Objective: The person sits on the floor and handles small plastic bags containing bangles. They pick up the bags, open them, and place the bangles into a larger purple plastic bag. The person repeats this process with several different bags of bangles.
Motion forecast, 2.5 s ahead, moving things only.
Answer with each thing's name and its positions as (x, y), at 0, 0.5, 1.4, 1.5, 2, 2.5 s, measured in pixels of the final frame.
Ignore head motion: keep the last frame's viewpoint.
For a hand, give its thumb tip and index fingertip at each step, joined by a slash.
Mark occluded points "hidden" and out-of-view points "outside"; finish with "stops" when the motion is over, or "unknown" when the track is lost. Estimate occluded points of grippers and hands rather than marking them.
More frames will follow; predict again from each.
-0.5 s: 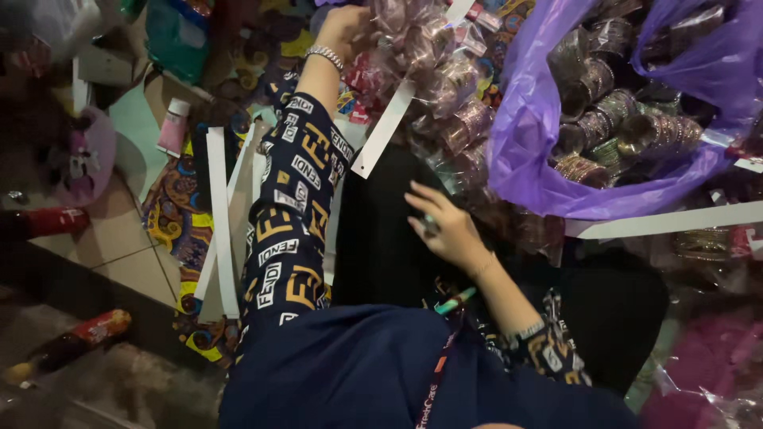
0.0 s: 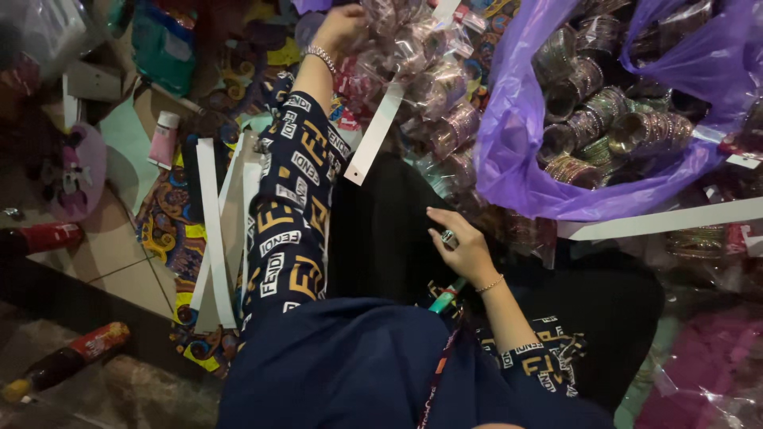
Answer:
small clear bag of pink, green and gold bangles: (386, 17) (518, 115) (482, 315) (486, 311) (508, 299) (500, 314)
mint green stapler: (449, 238) (467, 243) (639, 329) (653, 330) (633, 308) (589, 326)
left hand: (370, 22)/(375, 17) (516, 81)/(502, 85) (485, 275)/(473, 267) (489, 276)/(476, 261) (524, 269)/(517, 257) (522, 285)/(508, 265)
right hand: (431, 232)/(427, 214) (448, 246)/(455, 242) (645, 321)/(656, 297) (642, 341)/(667, 296) (614, 298)/(735, 320) (567, 341)/(609, 288)

